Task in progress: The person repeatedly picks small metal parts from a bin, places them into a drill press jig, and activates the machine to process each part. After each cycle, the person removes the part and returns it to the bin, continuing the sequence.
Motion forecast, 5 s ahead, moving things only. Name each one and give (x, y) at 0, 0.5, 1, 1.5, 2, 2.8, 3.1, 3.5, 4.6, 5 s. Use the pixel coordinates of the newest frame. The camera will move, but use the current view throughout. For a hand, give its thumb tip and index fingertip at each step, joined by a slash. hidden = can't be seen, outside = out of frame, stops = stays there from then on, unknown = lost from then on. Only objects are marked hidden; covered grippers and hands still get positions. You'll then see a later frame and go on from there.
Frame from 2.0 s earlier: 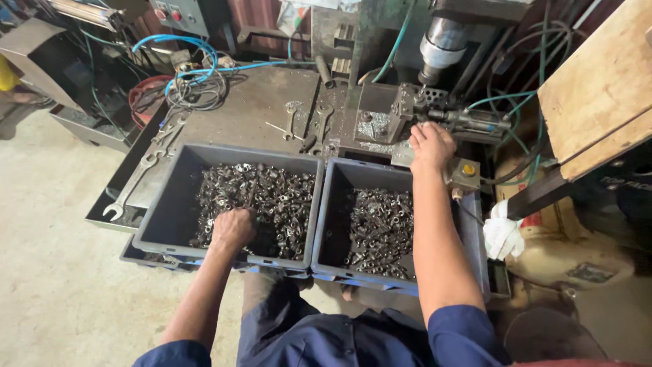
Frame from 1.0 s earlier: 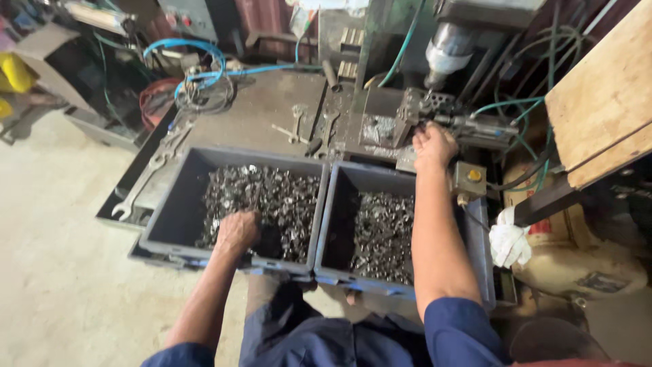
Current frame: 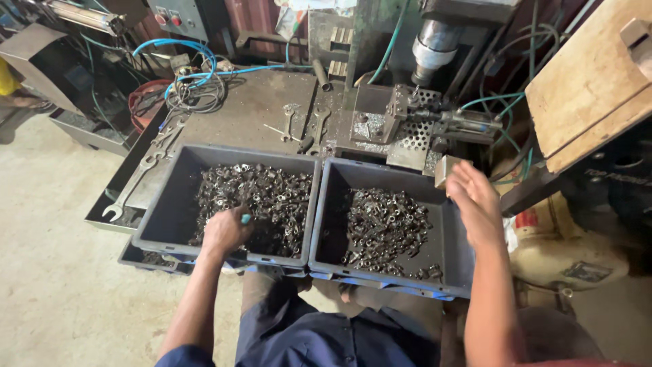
thin metal rod tool with teal handle: (248, 202) (271, 208) (306, 214) (343, 209) (273, 185) (347, 234) (350, 200) (414, 116) (427, 123) (397, 123)
small dark metal rocker part: hidden (290, 222) (330, 222) (360, 227) (409, 195) (477, 244) (479, 243) (477, 242) (477, 247) (471, 236)
left hand: (254, 221)/(249, 212) (287, 225)/(286, 222) (320, 229)/(318, 225) (350, 239)/(348, 230) (292, 195)/(293, 190) (342, 249)/(351, 225) (353, 207)/(357, 198) (396, 115)/(395, 114) (410, 117)/(409, 119) (395, 139)/(394, 133)
right hand: (451, 185)/(463, 162) (429, 212)/(390, 198) (347, 232)/(343, 215) (364, 228)/(362, 222) (408, 202)/(408, 192) (476, 257)/(482, 253) (476, 256)/(483, 251) (473, 254)/(481, 250) (475, 260)/(481, 254) (470, 244)/(474, 238)

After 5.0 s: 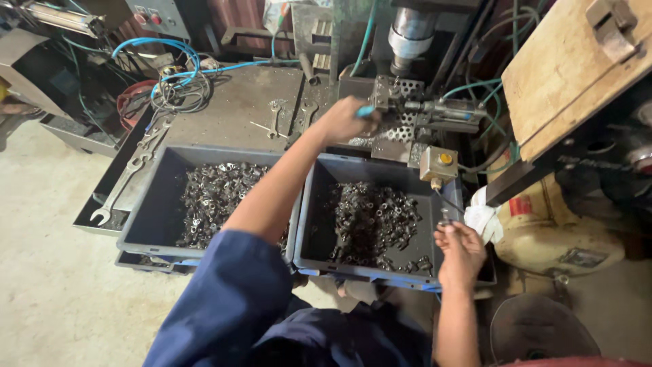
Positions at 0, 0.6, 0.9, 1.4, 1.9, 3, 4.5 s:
thin metal rod tool with teal handle: (373, 108) (247, 194) (250, 200) (248, 193) (247, 197) (320, 194) (320, 217)
small dark metal rocker part: (446, 219) (398, 114) (391, 106) (393, 96) stops
small dark metal rocker part: hidden hidden hidden hidden hidden (335, 220) (401, 218)
left hand: (371, 125)/(371, 119) (242, 214)/(248, 210) (243, 217)/(250, 207) (240, 212)/(247, 202) (237, 209)/(245, 203) (325, 222)/(325, 213) (311, 248)/(321, 224)
right hand: (448, 227)/(453, 221) (404, 111)/(406, 109) (399, 100)/(400, 99) (433, 160)/(445, 144) (402, 172)/(422, 147) (334, 240)/(338, 210) (397, 220)/(402, 209)

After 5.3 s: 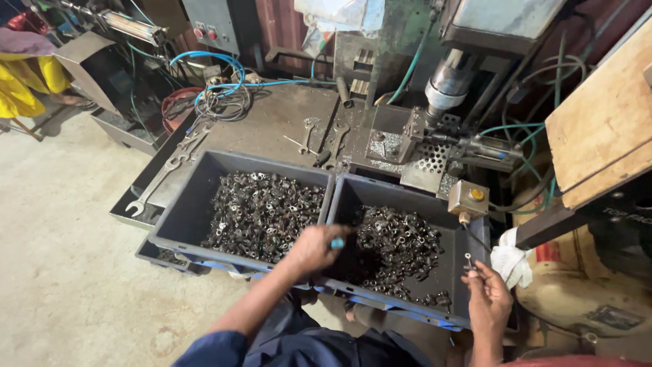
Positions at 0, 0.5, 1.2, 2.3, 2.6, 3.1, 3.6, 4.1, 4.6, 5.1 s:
thin metal rod tool with teal handle: (342, 236) (416, 137) (436, 141) (266, 212) (266, 206) (250, 209) (246, 207) (242, 205) (358, 222) (370, 223)
small dark metal rocker part: (470, 264) (471, 272) (471, 276) (431, 144) (435, 137) stops
small dark metal rocker part: hidden hidden hidden hidden hidden hidden hidden hidden (356, 259) (418, 264)
left hand: (339, 245)/(348, 232) (400, 139)/(401, 136) (419, 139)/(418, 138) (259, 224)/(266, 223) (262, 219)/(261, 222) (247, 223)/(248, 224) (248, 222)/(246, 226) (246, 217)/(249, 215) (350, 259)/(356, 247) (356, 250)/(366, 239)
right hand: (471, 273)/(476, 262) (476, 280)/(480, 276) (479, 283)/(483, 282) (441, 135)/(440, 136) (437, 159)/(443, 151) (459, 207)/(472, 191) (434, 278)/(448, 264) (429, 281)/(439, 269) (352, 272)/(353, 253) (416, 271)/(426, 256)

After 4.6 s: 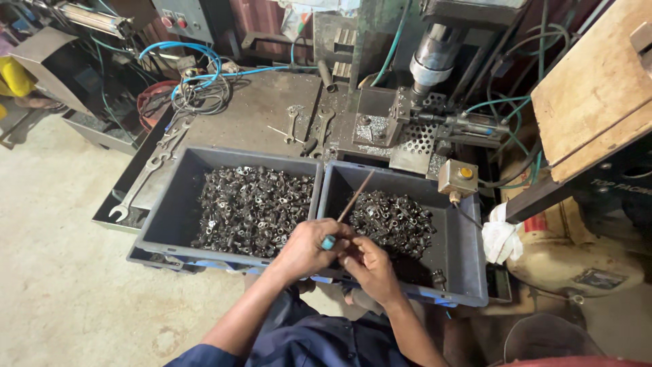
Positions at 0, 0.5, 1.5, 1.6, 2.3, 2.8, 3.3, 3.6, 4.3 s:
thin metal rod tool with teal handle: (348, 209) (360, 208) (345, 221) (345, 221) (343, 181) (414, 119) (426, 122) (413, 114) (262, 188)
small dark metal rocker part: (348, 246) (410, 244) (490, 245) (489, 244) (483, 257) (474, 252) (471, 254) (472, 254) (437, 126)
left hand: (343, 246)/(348, 234) (348, 237)/(357, 225) (334, 240)/(347, 213) (335, 240)/(346, 215) (347, 188)/(350, 178) (399, 115)/(397, 116) (411, 116)/(408, 118) (401, 123)/(402, 119) (255, 213)/(261, 206)
right hand: (346, 259)/(345, 239) (409, 252)/(417, 236) (488, 254)/(497, 250) (489, 253)/(498, 249) (482, 264)/(490, 260) (476, 262)/(484, 258) (472, 265)/(480, 260) (471, 266)/(479, 261) (437, 136)/(441, 126)

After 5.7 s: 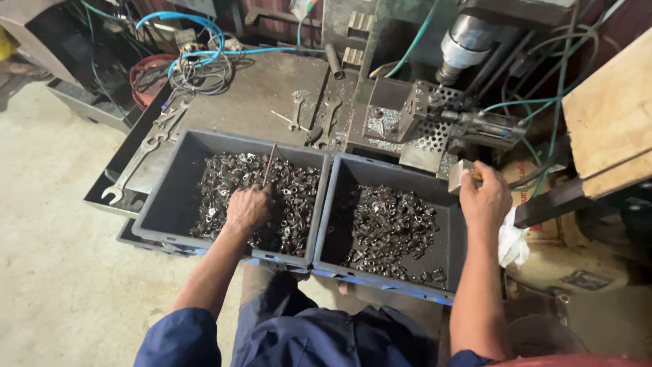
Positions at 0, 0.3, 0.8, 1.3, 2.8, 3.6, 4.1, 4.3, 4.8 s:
thin metal rod tool with teal handle: (268, 175) (263, 175) (343, 196) (301, 179) (342, 228) (348, 206) (424, 113) (438, 116) (439, 115)
small dark metal rocker part: hidden hidden (356, 235) (418, 222) (453, 231) (485, 243) stops
left hand: (261, 204)/(264, 194) (265, 202)/(260, 198) (342, 233)/(346, 221) (317, 199)/(315, 191) (340, 238)/(350, 215) (350, 211)/(356, 199) (408, 109)/(405, 109) (421, 111)/(418, 111) (422, 112)/(421, 111)
right hand: (466, 173)/(477, 163) (461, 182)/(476, 167) (368, 224)/(354, 225) (417, 220)/(412, 215) (444, 237)/(454, 224) (478, 251)/(486, 247) stops

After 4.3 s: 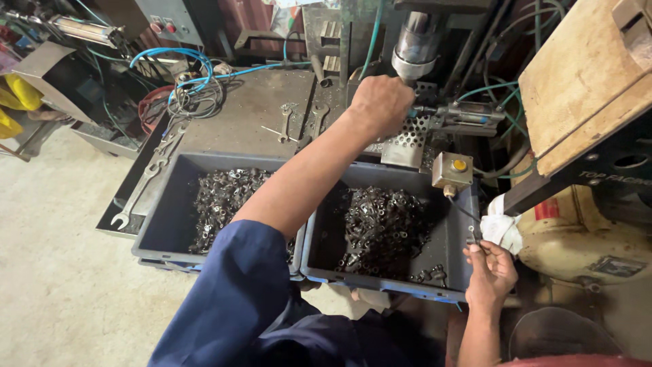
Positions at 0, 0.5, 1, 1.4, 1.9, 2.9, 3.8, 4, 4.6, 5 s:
thin metal rod tool with teal handle: (412, 110) (413, 109) (392, 106) (272, 191) (265, 186) (244, 184) (352, 204) (302, 155) (332, 224) (341, 237)
small dark metal rocker part: (472, 236) (473, 235) (473, 232) (425, 175) (405, 113) (411, 107) stops
small dark metal rocker part: hidden hidden hidden hidden hidden hidden (357, 249) (378, 250) (423, 244) (464, 238)
left hand: (394, 108)/(392, 108) (395, 108)/(395, 108) (388, 124)/(395, 116) (268, 197)/(272, 187) (261, 210)/(263, 208) (262, 203)/(258, 200) (341, 238)/(347, 225) (299, 171)/(310, 154) (335, 231)/(338, 211) (336, 252)/(346, 229)
right hand: (474, 247)/(482, 243) (475, 246)/(482, 241) (478, 241)/(484, 236) (435, 181)/(435, 171) (417, 102)/(419, 101) (445, 175)/(458, 156) (359, 261)/(356, 248) (376, 258)/(375, 244) (423, 252)/(427, 238) (464, 249)/(472, 239)

